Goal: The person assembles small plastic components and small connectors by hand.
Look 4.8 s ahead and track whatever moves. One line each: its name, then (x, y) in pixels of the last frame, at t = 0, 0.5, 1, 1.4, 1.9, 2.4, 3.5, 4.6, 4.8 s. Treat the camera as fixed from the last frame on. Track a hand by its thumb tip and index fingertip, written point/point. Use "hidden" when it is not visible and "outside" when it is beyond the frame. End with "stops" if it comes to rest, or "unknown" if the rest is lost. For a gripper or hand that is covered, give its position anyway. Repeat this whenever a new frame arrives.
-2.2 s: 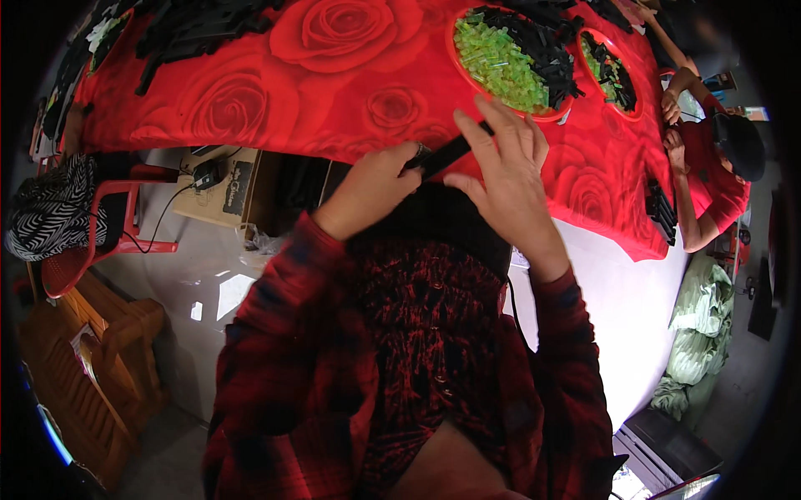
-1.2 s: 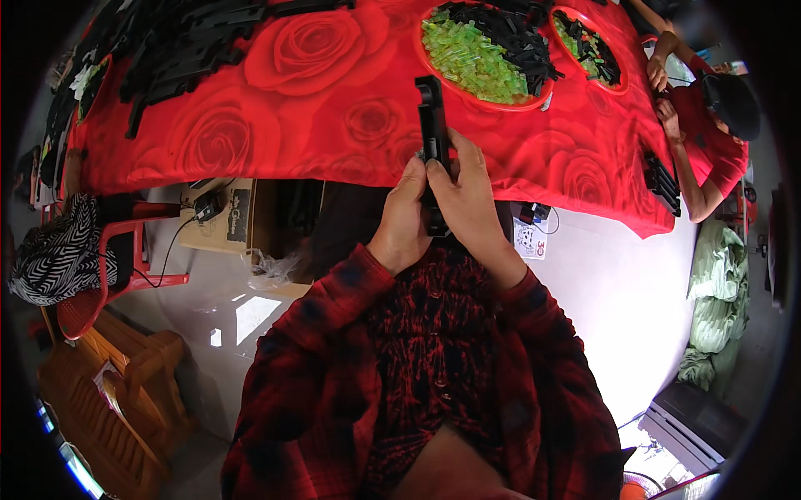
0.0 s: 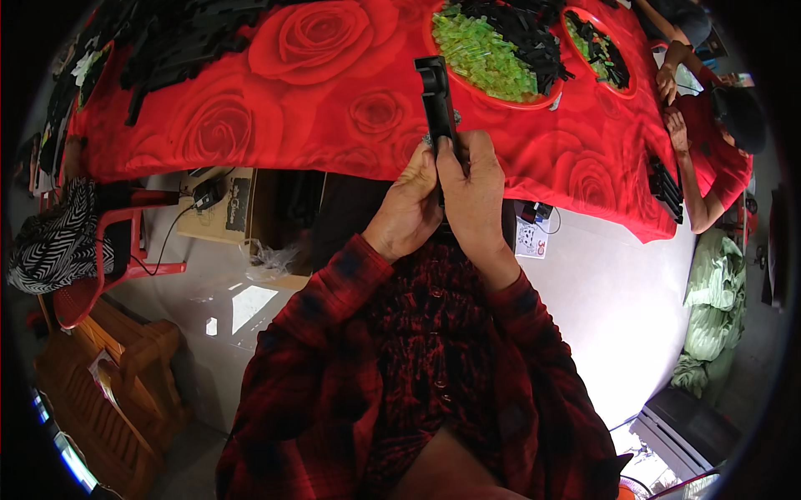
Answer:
long black plastic toy gun part: (442, 132) (441, 138) (435, 139) (432, 132) (422, 128) (426, 126) (425, 125) (439, 101) (431, 85)
left hand: (424, 153)/(447, 134) (428, 161)/(447, 142) (419, 156)/(440, 139) (414, 150)/(436, 134) (408, 142)/(432, 127) (407, 138)/(433, 123) (404, 138)/(430, 126) (433, 123)/(432, 126) (428, 109)/(427, 113)
right hand: (442, 142)/(451, 146) (442, 146)/(452, 157) (435, 161)/(438, 150) (427, 158)/(440, 150) (429, 164)/(433, 132) (431, 166)/(436, 127) (430, 160)/(442, 117) (438, 150)/(447, 108) (446, 147)/(452, 99)

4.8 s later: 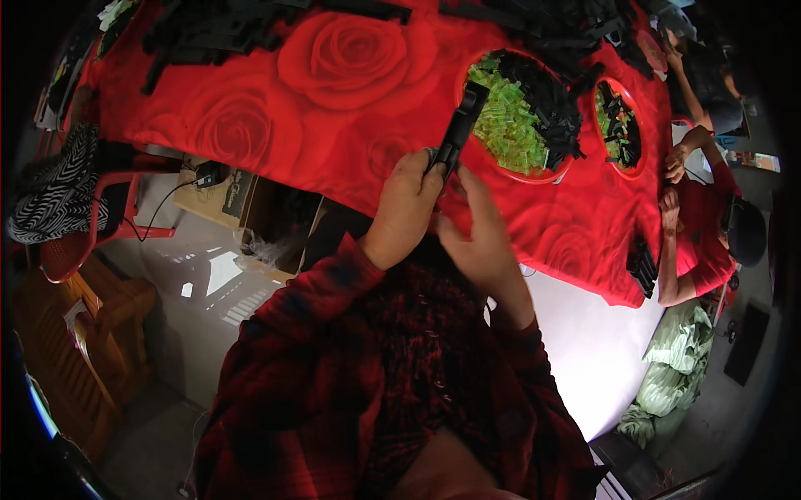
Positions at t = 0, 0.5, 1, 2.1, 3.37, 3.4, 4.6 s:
long black plastic toy gun part: (451, 147) (482, 164) (477, 172) (471, 191) (442, 170) stops
left hand: (441, 171)/(440, 173) (461, 187)/(458, 198) (456, 188)/(458, 196) (459, 195)/(452, 206) (439, 179)/(445, 186) (440, 180)/(447, 186) (444, 187)/(441, 185)
right hand: (448, 213)/(465, 168) (533, 105)/(496, 113) (529, 113)/(496, 124) (532, 131)/(498, 149) (463, 169)/(463, 140) (462, 169)/(466, 137) (453, 186)/(460, 168)

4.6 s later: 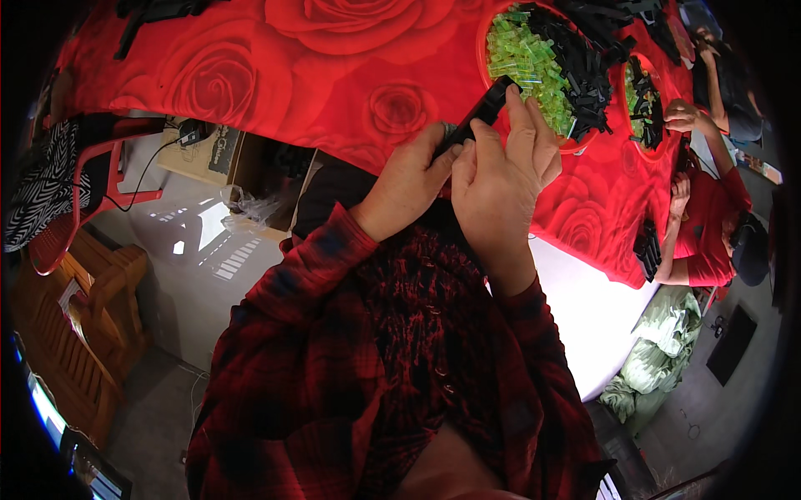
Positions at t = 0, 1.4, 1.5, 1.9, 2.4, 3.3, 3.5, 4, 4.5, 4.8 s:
long black plastic toy gun part: (466, 129) (462, 126) (459, 126) (463, 126) (463, 127) (463, 132) (467, 134) (471, 143) (474, 152) (472, 140)
left hand: (460, 148)/(455, 145) (452, 147)/(438, 149) (450, 145)/(436, 147) (455, 151)/(447, 146) (450, 147)/(443, 144) (452, 147)/(440, 155) (458, 150)/(448, 158) (460, 153)/(457, 166) (463, 161)/(460, 171) (461, 154)/(452, 162)
right hand: (471, 149)/(481, 129) (464, 145)/(464, 130) (462, 145)/(464, 130) (462, 149)/(465, 132) (465, 145)/(467, 132) (505, 133)/(525, 103) (506, 112)/(527, 87) (512, 108)/(509, 90) (511, 120)/(510, 97) (485, 129)/(514, 84)

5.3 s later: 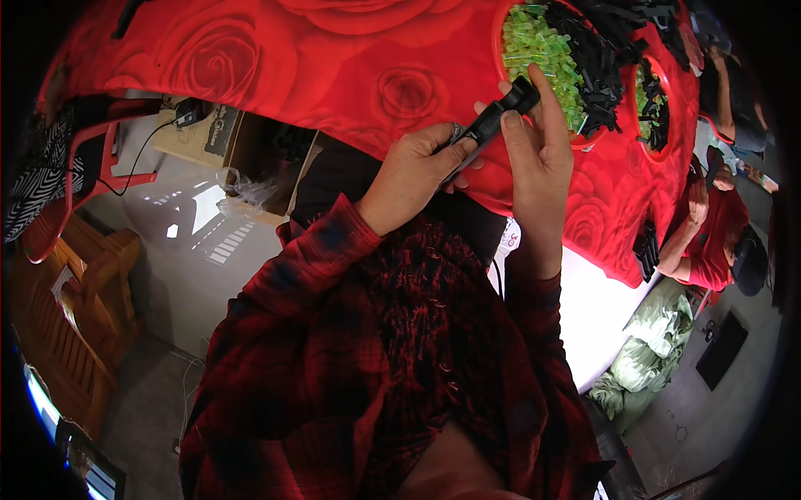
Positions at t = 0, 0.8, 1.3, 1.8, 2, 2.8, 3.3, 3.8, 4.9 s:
long black plastic toy gun part: (481, 130) (480, 126) (476, 128) (465, 117) (468, 117) (466, 115) (467, 117) (462, 115) (463, 109)
left hand: (469, 141)/(477, 150) (464, 143)/(457, 152) (461, 145)/(451, 152) (451, 138)/(442, 137) (452, 140)/(445, 137) (452, 139)/(439, 134) (453, 144)/(444, 139) (451, 142)/(449, 131) (447, 139)/(439, 134)
right hand: (512, 116)/(528, 73) (499, 121)/(536, 68) (474, 133)/(529, 82) (473, 134)/(482, 110) (470, 139)/(472, 119) (465, 138)/(468, 125) (467, 141)/(470, 131) (465, 141)/(463, 125) (458, 131)/(467, 121)

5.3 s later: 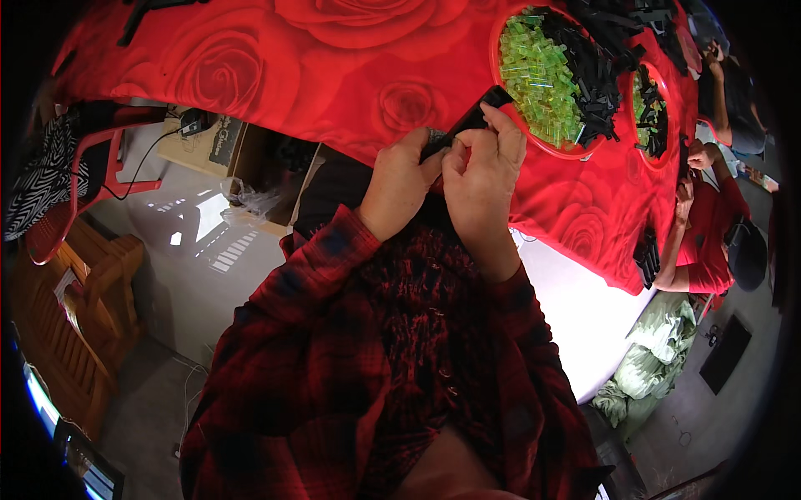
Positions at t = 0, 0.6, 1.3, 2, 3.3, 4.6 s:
long black plastic toy gun part: (461, 127) (461, 132) (463, 140) (469, 169) (492, 100) (445, 122)
left hand: (447, 152)/(432, 151) (448, 153)/(433, 156) (454, 153)/(440, 161) (457, 178)/(447, 183) (475, 123)/(477, 126) (428, 138)/(409, 125)
right hand: (457, 151)/(463, 142) (457, 151)/(465, 141) (503, 132)/(525, 106) (502, 128)/(496, 125) (513, 93)/(548, 45) (537, 103)/(547, 97)

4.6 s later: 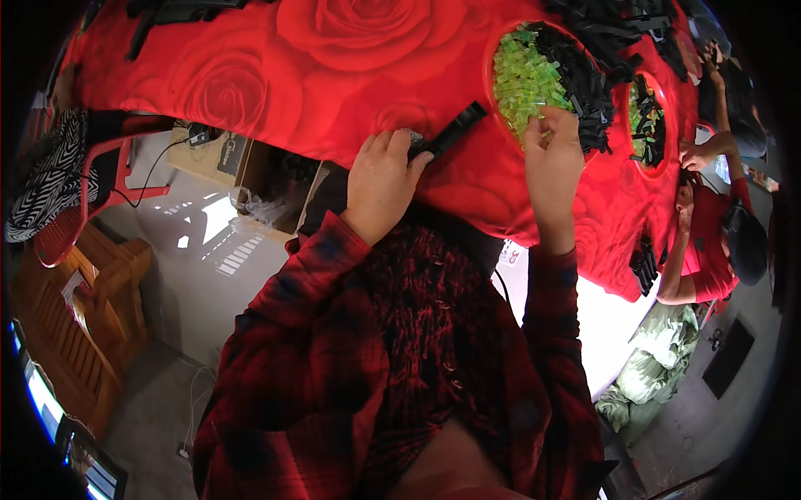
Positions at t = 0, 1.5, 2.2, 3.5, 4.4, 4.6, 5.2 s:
long black plastic toy gun part: (441, 141) (435, 146) (433, 146) (448, 211) (453, 227) (457, 228) (463, 213)
tiny metal pin: (539, 117) (441, 140) (441, 137) hidden hidden (457, 240) (471, 222)
left hand: (424, 156)/(407, 144) (419, 157)/(397, 149) (420, 157)/(405, 147) (437, 229)/(416, 217) (443, 243)/(427, 230) (443, 246)/(435, 231) (449, 234)/(453, 227)
right hand: (529, 121)/(539, 114) (445, 145)/(450, 133) (443, 144)/(448, 132) (472, 239)/(464, 219) (458, 253)/(462, 246) (461, 246)/(464, 244) (478, 231)/(471, 223)

